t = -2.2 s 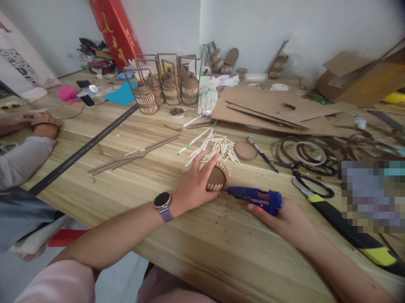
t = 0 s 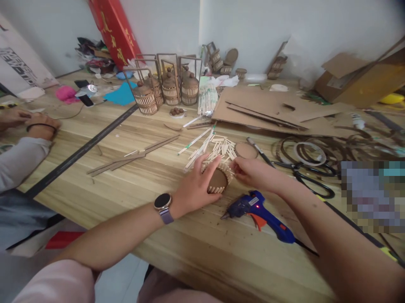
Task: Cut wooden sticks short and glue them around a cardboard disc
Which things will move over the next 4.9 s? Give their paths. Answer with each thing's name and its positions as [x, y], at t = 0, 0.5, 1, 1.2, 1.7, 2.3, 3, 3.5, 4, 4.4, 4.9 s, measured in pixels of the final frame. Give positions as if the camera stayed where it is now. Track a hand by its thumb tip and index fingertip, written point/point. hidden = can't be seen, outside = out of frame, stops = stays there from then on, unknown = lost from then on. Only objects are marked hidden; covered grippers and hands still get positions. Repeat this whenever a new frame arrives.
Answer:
blue hot glue gun: [258, 210] [258, 210] [258, 210] [258, 210] [258, 210] [258, 210] [258, 210] [257, 208] [262, 202] [266, 197] [263, 197]
short wooden stick: [232, 167] [245, 171] [225, 189] [224, 188] [225, 187] [224, 187] hidden hidden hidden hidden hidden
right hand: [238, 172]/[232, 171] [244, 176]/[244, 177] [227, 187]/[225, 191] [225, 187]/[224, 189] [225, 183]/[225, 186] [225, 183]/[227, 187] [249, 184]/[250, 181] [263, 220]/[266, 221] unknown

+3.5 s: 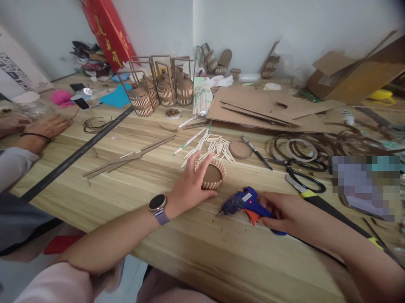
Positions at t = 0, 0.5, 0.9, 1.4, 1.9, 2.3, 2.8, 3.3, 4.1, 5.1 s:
blue hot glue gun: [251, 205] [256, 198] [259, 193] [257, 193] [256, 194] [256, 194] [255, 194] [254, 194] [258, 208] [252, 211]

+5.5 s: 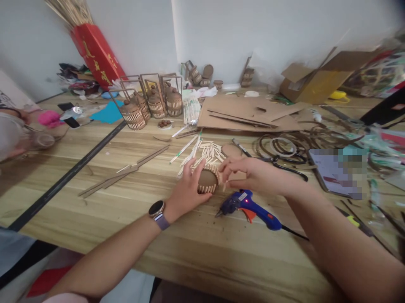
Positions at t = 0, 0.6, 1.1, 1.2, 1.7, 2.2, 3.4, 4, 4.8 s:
blue hot glue gun: [247, 205] [247, 205] [247, 205] [247, 205] [247, 205] [247, 205] hidden [250, 192] [244, 196]
short wooden stick: [223, 186] [217, 186] [215, 186] [215, 187] hidden hidden hidden hidden hidden
right hand: [227, 183]/[227, 184] [218, 185]/[219, 186] [217, 182]/[216, 183] stops

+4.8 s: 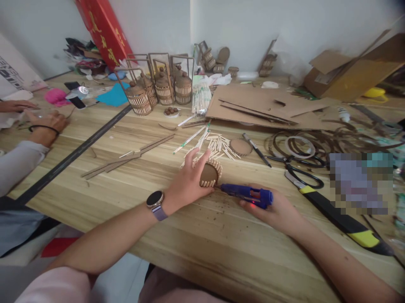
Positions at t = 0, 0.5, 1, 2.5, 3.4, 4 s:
blue hot glue gun: [250, 194] [249, 194] [249, 194] [251, 206] stops
short wooden stick: hidden hidden hidden hidden [238, 157] [217, 184]
right hand: [240, 201]/[241, 200] [239, 200]/[239, 200] [240, 200]/[239, 200] [256, 175]/[254, 174] [239, 160]/[238, 162] [218, 182]/[218, 185]

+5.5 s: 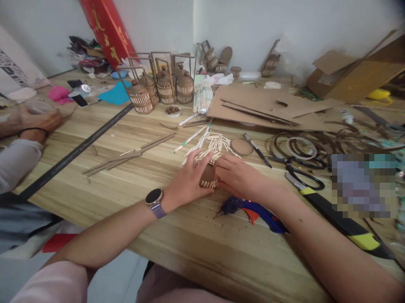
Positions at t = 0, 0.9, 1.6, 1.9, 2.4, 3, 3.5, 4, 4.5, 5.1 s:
blue hot glue gun: [250, 208] [250, 208] [259, 190] [271, 186] [255, 190] [250, 192] [250, 192] [249, 192] [250, 192] [261, 194]
right hand: [216, 179]/[217, 180] [232, 176]/[234, 178] [269, 205]/[267, 196] [259, 196]/[258, 197] [245, 198]/[238, 193] [242, 198]/[239, 197] [242, 198]/[239, 196] [241, 198]/[238, 196] [241, 198]/[238, 194] [252, 205]/[247, 204]

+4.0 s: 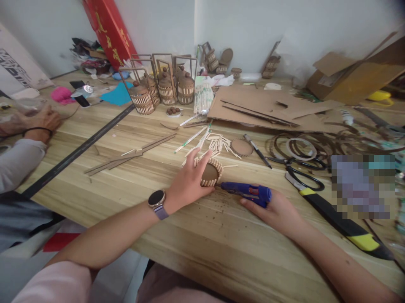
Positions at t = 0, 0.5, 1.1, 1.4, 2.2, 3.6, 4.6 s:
blue hot glue gun: [249, 192] [249, 193] [261, 194] [253, 212] stops
short wooden stick: [230, 166] [230, 166] [230, 166] [230, 166] [237, 166] [216, 183] hidden
right hand: [241, 198]/[238, 196] [241, 198]/[238, 195] [252, 205]/[247, 205] [253, 208]/[250, 213] [237, 168]/[234, 170] [216, 180]/[220, 184] [216, 179]/[213, 181]

